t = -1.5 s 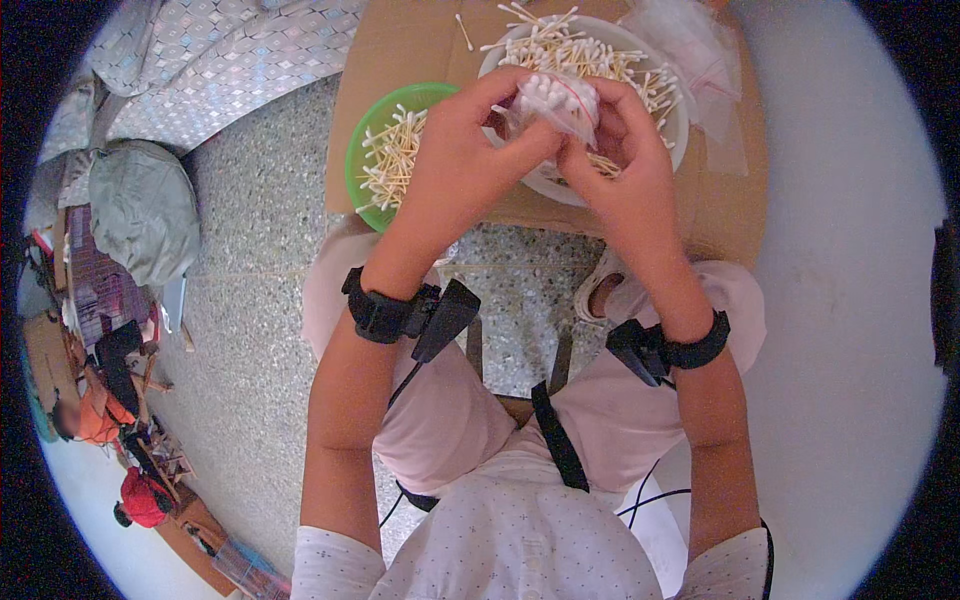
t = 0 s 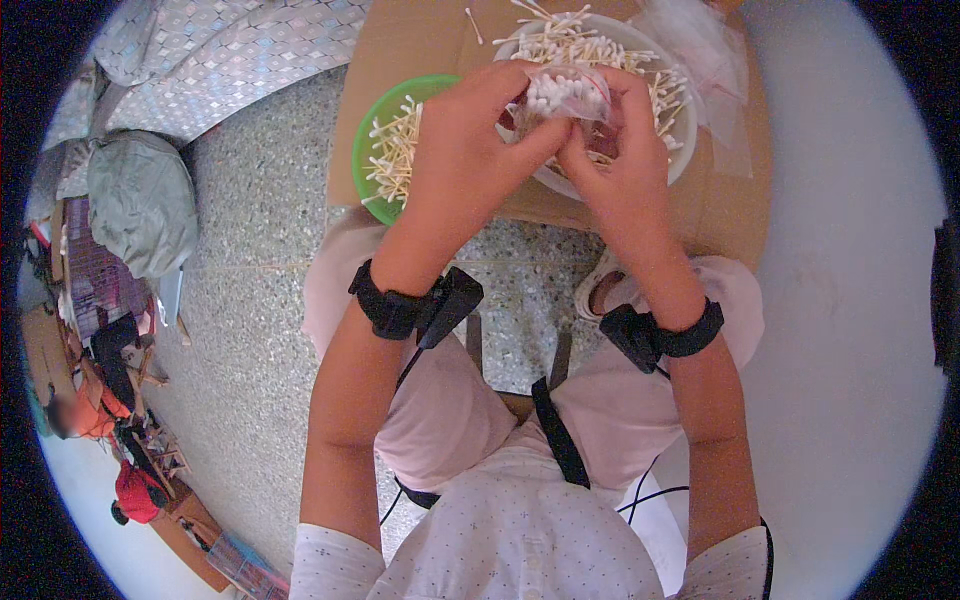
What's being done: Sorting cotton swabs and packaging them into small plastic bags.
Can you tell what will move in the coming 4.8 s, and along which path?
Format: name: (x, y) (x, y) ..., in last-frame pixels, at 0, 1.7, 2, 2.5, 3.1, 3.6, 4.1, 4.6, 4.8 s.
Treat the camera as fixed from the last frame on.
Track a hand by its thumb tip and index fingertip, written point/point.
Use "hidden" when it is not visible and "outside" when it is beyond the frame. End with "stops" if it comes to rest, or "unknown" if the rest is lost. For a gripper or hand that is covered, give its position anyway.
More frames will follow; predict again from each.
small clear bag of cotton swabs: (564, 102) (562, 80) (577, 85) (554, 69) (544, 77) (561, 78) (560, 76) (542, 72) (551, 73)
left hand: (563, 125)/(544, 82) (586, 102)/(557, 84) (592, 100)/(574, 76) (565, 86)/(552, 63) (551, 93)/(538, 62) (557, 94)/(532, 50) (540, 76)/(531, 56) (512, 49)/(519, 42) (519, 48)/(523, 39)
right hand: (562, 123)/(583, 73) (585, 112)/(589, 76) (591, 118)/(591, 89) (592, 110)/(589, 78) (552, 100)/(568, 70) (586, 88)/(586, 60) (565, 84)/(557, 65) (513, 114)/(516, 88) (516, 118)/(518, 104)

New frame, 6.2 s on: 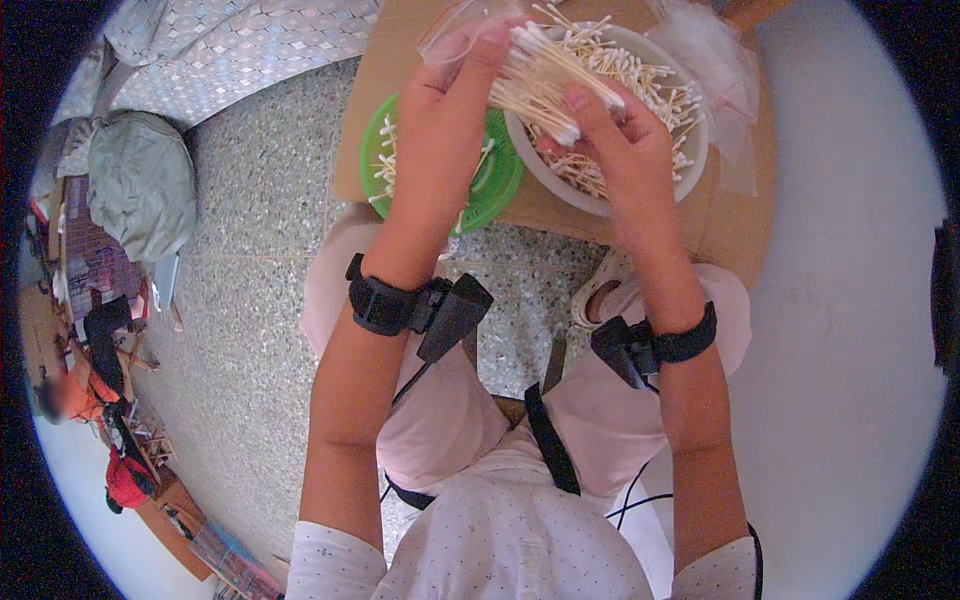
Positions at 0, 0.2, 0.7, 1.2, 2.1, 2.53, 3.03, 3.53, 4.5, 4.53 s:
small clear bag of cotton swabs: (533, 78) (549, 92) (580, 120) (553, 115) (483, 85) (533, 137) (517, 150) (496, 168) stops
left hand: (492, 35)/(516, 28) (524, 56)/(533, 49) (542, 95)/(553, 66) (504, 84)/(538, 52) (532, 85)/(504, 57) (573, 164)/(534, 105) (581, 185)/(574, 129) (528, 160)/(532, 106) (338, 327)/(326, 295) (357, 324)/(317, 299)
right hand: (560, 94)/(547, 80) (616, 77)/(568, 56) (700, 90)/(625, 49) (701, 90)/(626, 36) (616, 120)/(629, 91) (632, 106)/(636, 98) (634, 100)/(628, 94) stops

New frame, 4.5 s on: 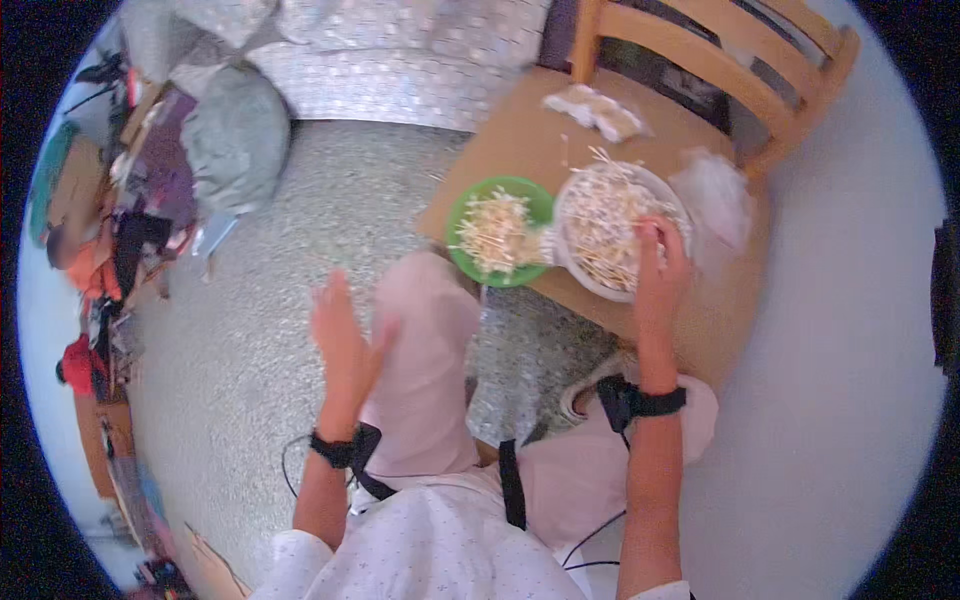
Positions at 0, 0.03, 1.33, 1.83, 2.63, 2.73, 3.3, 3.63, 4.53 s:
single wooden cotton swab: (642, 223) (641, 222) (629, 224) (592, 227) (603, 227) (599, 225) (617, 226) (636, 224) (612, 221)
left hand: (376, 326)/(375, 301) (388, 335)/(364, 303) (600, 260)/(606, 232) (575, 226)/(571, 228) (587, 231)/(586, 224) (588, 232)/(585, 226) (586, 240)/(584, 226) (537, 203)/(536, 161) (549, 258)/(580, 194)
right hand: (644, 226)/(636, 221) (645, 226)/(637, 220) (646, 235)/(648, 221) (616, 236)/(612, 231) (620, 236)/(618, 224) (618, 235)/(618, 218) (622, 230)/(628, 215) (633, 227)/(638, 216) (608, 228)/(623, 218)

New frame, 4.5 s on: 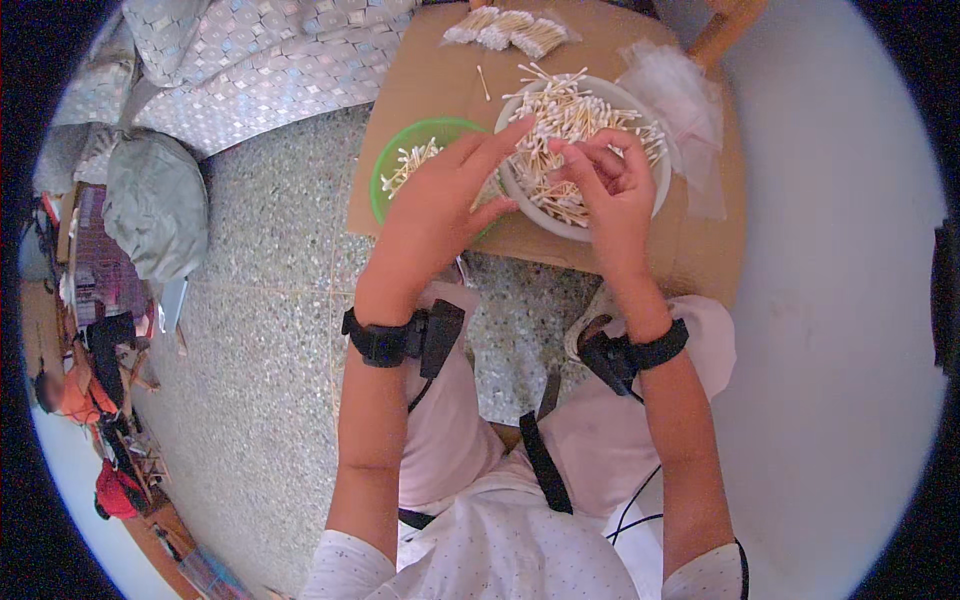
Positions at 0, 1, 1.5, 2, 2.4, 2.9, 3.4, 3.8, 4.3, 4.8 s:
small clear bag of cotton swabs: (487, 190) (507, 179) (494, 174) hidden hidden hidden hidden hidden hidden hidden
single wooden cotton swab: (570, 145) (531, 155) hidden hidden hidden hidden hidden hidden hidden hidden
single wooden cotton swab: hidden hidden hidden (604, 125) (563, 141) (532, 136) (550, 131) (536, 132) (554, 132) (577, 141)
left hand: (508, 211)/(521, 124) (513, 204)/(522, 118) (523, 175)/(512, 119) (549, 163)/(545, 131) (560, 169)/(550, 156) (534, 150)/(522, 136) (537, 145)/(531, 136) (516, 127)/(518, 133) (528, 140)/(539, 126) (548, 164)/(549, 132)
right hand: (567, 155)/(582, 139) (543, 170)/(531, 167) (593, 150)/(606, 138) (607, 134)/(600, 115) (560, 154)/(566, 111) (544, 159)/(544, 139) (575, 141)/(573, 135) (554, 157)/(558, 146) (583, 144)/(578, 127) (586, 148)/(588, 128)

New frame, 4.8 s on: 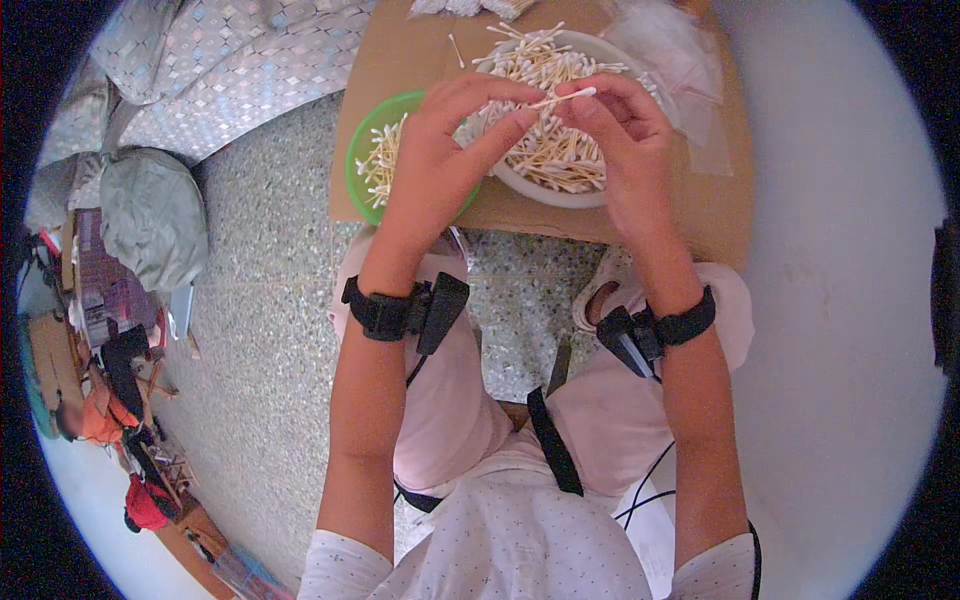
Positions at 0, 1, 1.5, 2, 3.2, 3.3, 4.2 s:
single wooden cotton swab: (558, 99) (488, 134) hidden hidden hidden hidden hidden
left hand: (528, 126)/(527, 92) (480, 176)/(488, 84) (485, 181)/(490, 78) (508, 137)/(493, 60) (497, 93)/(498, 79) (499, 94)/(499, 80) (510, 101)/(502, 77)
right hand: (568, 105)/(569, 83) (487, 143)/(490, 135) (501, 151)/(504, 137) (559, 130)/(564, 111) (531, 146)/(560, 71) (531, 147)/(560, 71) (546, 126)/(560, 75)

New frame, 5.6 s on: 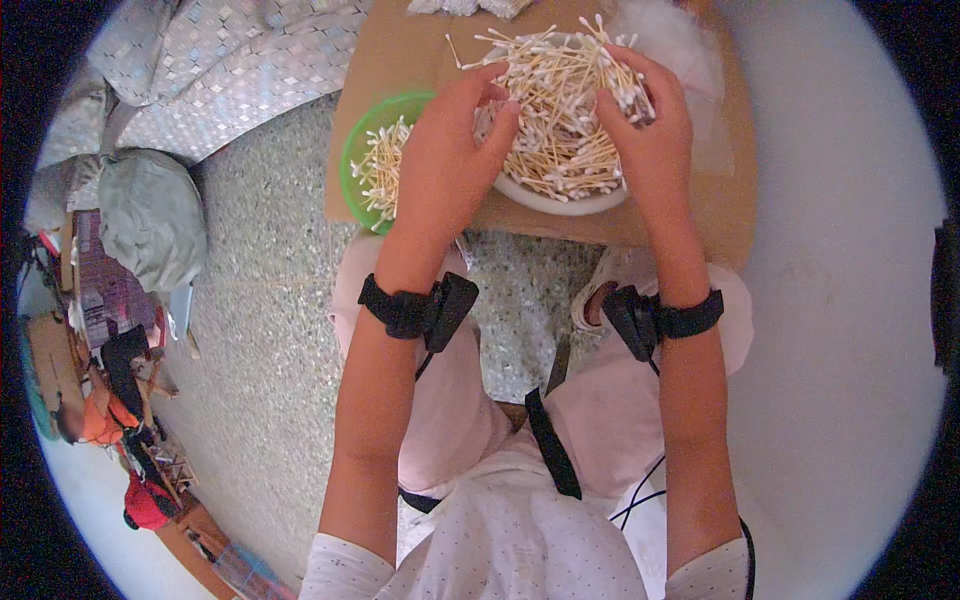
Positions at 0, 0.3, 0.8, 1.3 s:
left hand: (515, 110)/(501, 75) (508, 105)/(482, 64) (507, 109)/(464, 46) (506, 112)/(485, 59)
right hand: (597, 105)/(612, 56) (611, 86)/(625, 50) (593, 95)/(604, 53) (537, 147)/(554, 75)

